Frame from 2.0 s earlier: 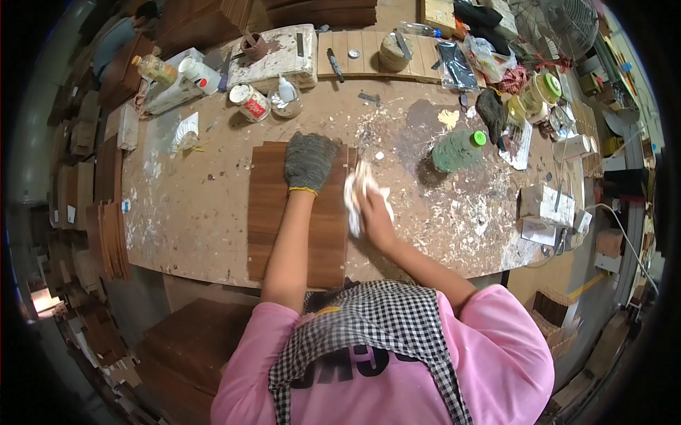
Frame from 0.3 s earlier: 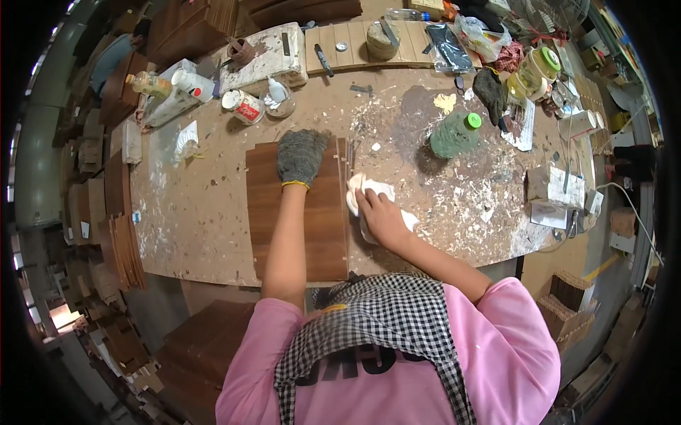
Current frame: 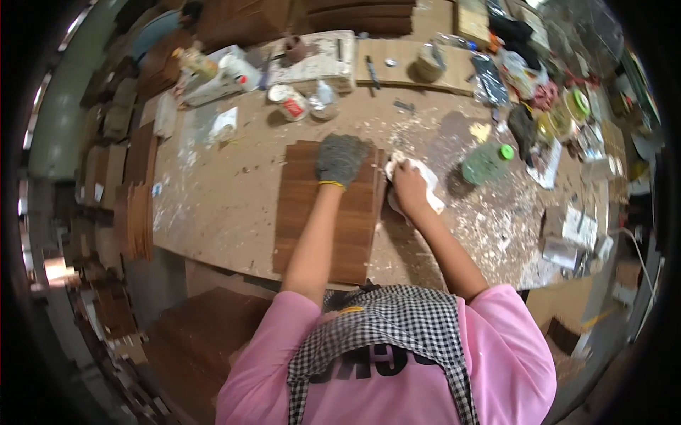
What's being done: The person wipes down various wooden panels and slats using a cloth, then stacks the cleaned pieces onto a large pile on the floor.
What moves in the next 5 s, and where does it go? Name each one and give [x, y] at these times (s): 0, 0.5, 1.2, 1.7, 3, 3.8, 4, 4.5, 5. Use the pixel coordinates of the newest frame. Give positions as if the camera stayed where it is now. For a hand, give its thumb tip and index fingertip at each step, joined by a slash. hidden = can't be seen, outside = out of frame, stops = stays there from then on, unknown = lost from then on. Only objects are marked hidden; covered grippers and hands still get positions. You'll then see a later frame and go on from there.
stack of brown wooden panels: [330, 212] [325, 200] [314, 212] [319, 212] [357, 199] [342, 225] [342, 219] [350, 193] [363, 164]
white cloth: [417, 183] [317, 239] [356, 293] [311, 262] hidden hidden hidden [437, 203] [437, 203]
left hand: [362, 147]/[355, 146] [302, 255]/[281, 249] [271, 275]/[264, 259] [286, 284]/[290, 265] [348, 258]/[345, 245] [316, 274]/[318, 265] [310, 273]/[309, 267] [317, 262]/[285, 257] [324, 263]/[291, 231]
right hand: [399, 180]/[398, 173] [320, 248]/[305, 236] [340, 289]/[331, 286] [315, 279]/[298, 275] [337, 141]/[363, 140] [329, 160]/[356, 170] [338, 148]/[352, 159] [378, 120]/[366, 135] [419, 103]/[395, 104]

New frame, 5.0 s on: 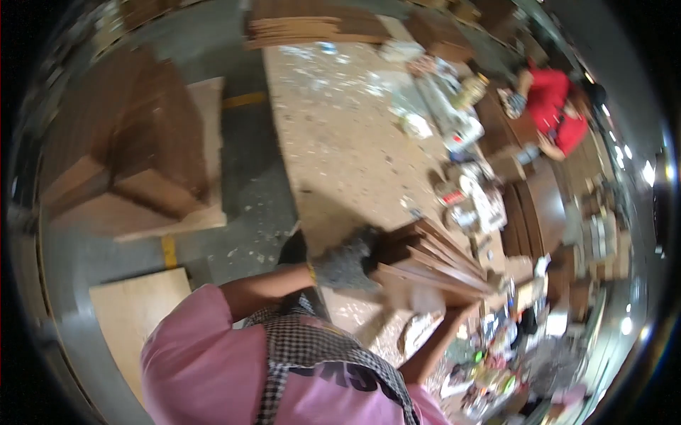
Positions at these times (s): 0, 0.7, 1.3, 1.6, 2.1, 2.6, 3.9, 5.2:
stack of brown wooden panels: [428, 268] [412, 277] [415, 289] [436, 288] [425, 283] [426, 293] [429, 285] [424, 281]
white cloth: [421, 331] [421, 331] [421, 331] [434, 334] [449, 289] [493, 310] [472, 344] [472, 352]
green plastic bottle: [460, 351] [460, 351] [460, 351] [460, 351] [460, 351] [460, 351] [451, 343] [444, 349]
left hand: [383, 286]/[402, 249] [366, 284]/[378, 233] [365, 310]/[376, 278] [376, 308]/[381, 259] [374, 298]/[394, 269] [361, 311]/[367, 265] [358, 295]/[366, 243] [385, 284]/[380, 228]
right hand: [482, 291]/[474, 274] [469, 305]/[463, 292] [482, 301]/[468, 283] [416, 321]/[429, 315] [428, 303]/[439, 291] [503, 296]/[498, 299] [461, 346]/[479, 344] [466, 358]/[482, 355]

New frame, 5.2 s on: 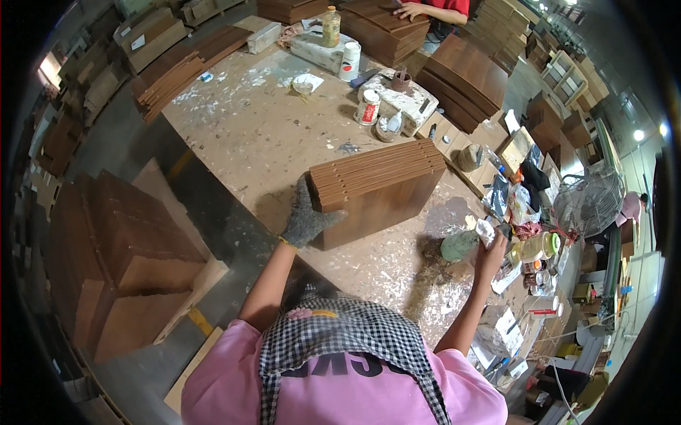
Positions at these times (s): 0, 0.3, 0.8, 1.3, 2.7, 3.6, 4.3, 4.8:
stack of brown wooden panels: [376, 191] [374, 186] [374, 185] [369, 187] [382, 198] [390, 199] [395, 192] [399, 195]
white cloth: [485, 232] [445, 168] [385, 167] [400, 154] [433, 174] [358, 192] [509, 223] [478, 226]
left hand: [342, 216]/[308, 173] [341, 216]/[312, 172] [342, 218]/[320, 176] [341, 223]/[309, 177] [350, 237]/[325, 184] [340, 232]/[326, 195] [353, 224]/[336, 178] [351, 231]/[342, 188]
right hand: [485, 241]/[498, 228] [430, 182]/[450, 164] [365, 171]/[372, 156] [373, 169]/[373, 159] [438, 155]/[441, 147] [354, 187]/[354, 170] [511, 221]/[514, 227] [470, 233]/[481, 228]

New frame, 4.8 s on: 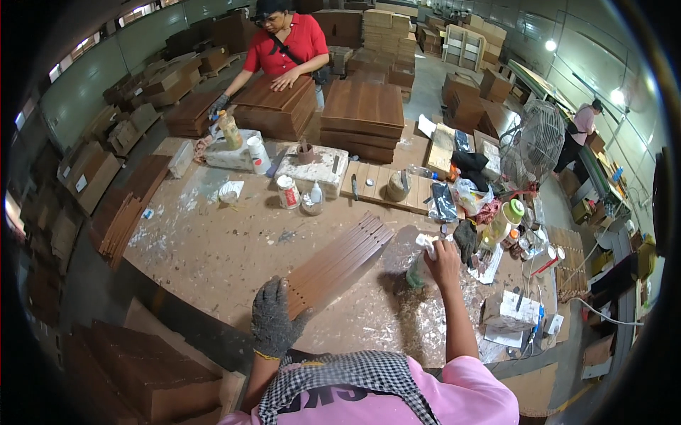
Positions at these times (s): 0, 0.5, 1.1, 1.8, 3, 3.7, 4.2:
stack of brown wooden panels: [335, 266] [337, 264] [339, 263] [332, 283] [331, 266] [328, 271] [328, 264]
white cloth: [428, 248] [455, 297] [449, 306] [396, 233] [317, 263] [377, 219] [383, 225]
green plastic bottle: [420, 271] [472, 279] [466, 280] [434, 266] stops
left hand: [310, 312]/[284, 282] [311, 314]/[284, 278] [308, 312]/[284, 276] [320, 334]/[280, 287] [308, 308]/[280, 282] [305, 319]/[273, 289] [314, 320]/[298, 297]
right hand: [426, 256]/[434, 247] [478, 277]/[468, 271] [467, 279]/[458, 274] [397, 237]/[406, 227] [311, 272]/[309, 252] [380, 217]/[380, 215] [390, 219]/[378, 218]

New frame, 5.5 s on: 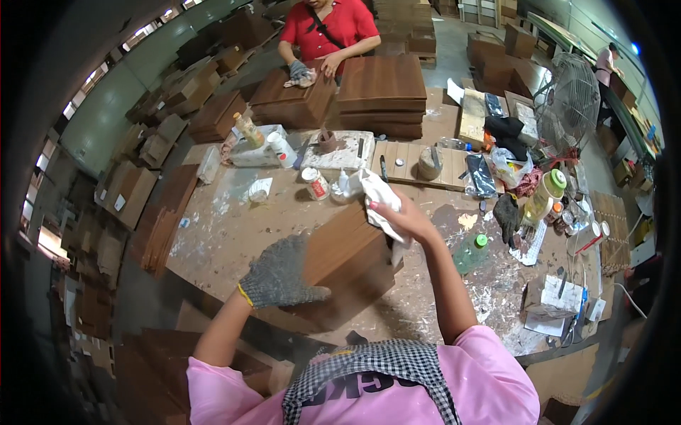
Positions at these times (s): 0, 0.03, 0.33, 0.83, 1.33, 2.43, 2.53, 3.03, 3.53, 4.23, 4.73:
stack of brown wooden panels: [343, 263] [344, 263] [339, 269] [364, 257] [362, 259] [358, 259] [360, 261] [362, 263] [362, 263] [363, 253] [360, 251]
white cloth: [383, 207] [382, 204] [384, 206] [395, 202] [383, 231] [431, 206] [477, 209] [476, 232] [472, 295] [482, 240] [397, 217]
green plastic bottle: [469, 253] [469, 253] [469, 253] [469, 253] [469, 253] [469, 253] [469, 253] [471, 260] [498, 274] [464, 253] [471, 243]
left hand: [323, 294]/[301, 234] [318, 297]/[299, 236] [323, 331]/[290, 287] [356, 297]/[336, 271] [354, 293]/[325, 265] [350, 298]/[297, 259] [349, 299]/[294, 261] [329, 295]/[287, 267] [331, 288]/[290, 260] [346, 285]/[307, 244] [352, 287]/[311, 249]
right hand: [379, 199]/[380, 186] [380, 203]/[380, 188] [392, 210]/[385, 202] [392, 224]/[395, 205] [355, 258]/[351, 232] [442, 209]/[444, 191] [479, 219]/[487, 200] [469, 241]/[480, 234] [508, 280]/[499, 275] [484, 251]/[491, 244] [399, 225]/[410, 210]

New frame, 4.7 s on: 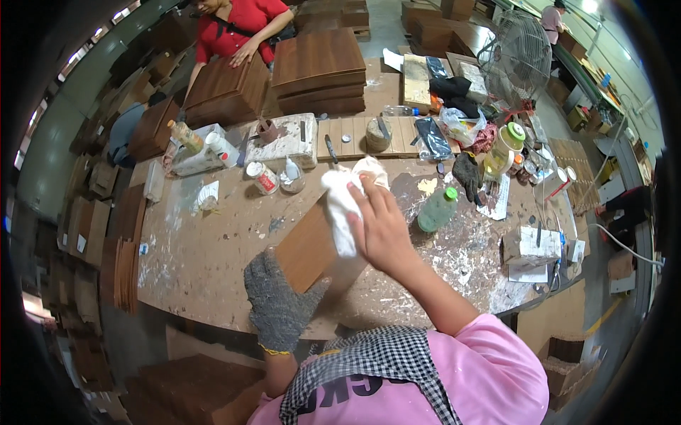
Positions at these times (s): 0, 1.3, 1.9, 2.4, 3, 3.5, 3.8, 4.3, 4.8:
white cloth: [349, 200] [347, 206] [376, 191] [392, 217] [280, 267] [315, 298] [443, 166] [431, 190] [452, 264]
green plastic bottle: [436, 210] [436, 210] [436, 210] [436, 210] [436, 210] [436, 210] [436, 210] [426, 215] [465, 221]
left hand: [321, 283]/[267, 255] [321, 288]/[275, 255] [321, 289]/[270, 258] [321, 286]/[270, 249] [332, 296]/[289, 262] [328, 293]/[283, 263] [324, 286]/[278, 261] [330, 293]/[281, 263] [327, 292]/[277, 267]
right hand: [353, 208]/[362, 189] [316, 225]/[316, 203] [377, 188]/[376, 189] [384, 187]/[386, 190] [290, 317]/[262, 290] [324, 335]/[311, 322] [443, 164]/[454, 145] [429, 193]/[438, 181] [459, 227]/[445, 226]

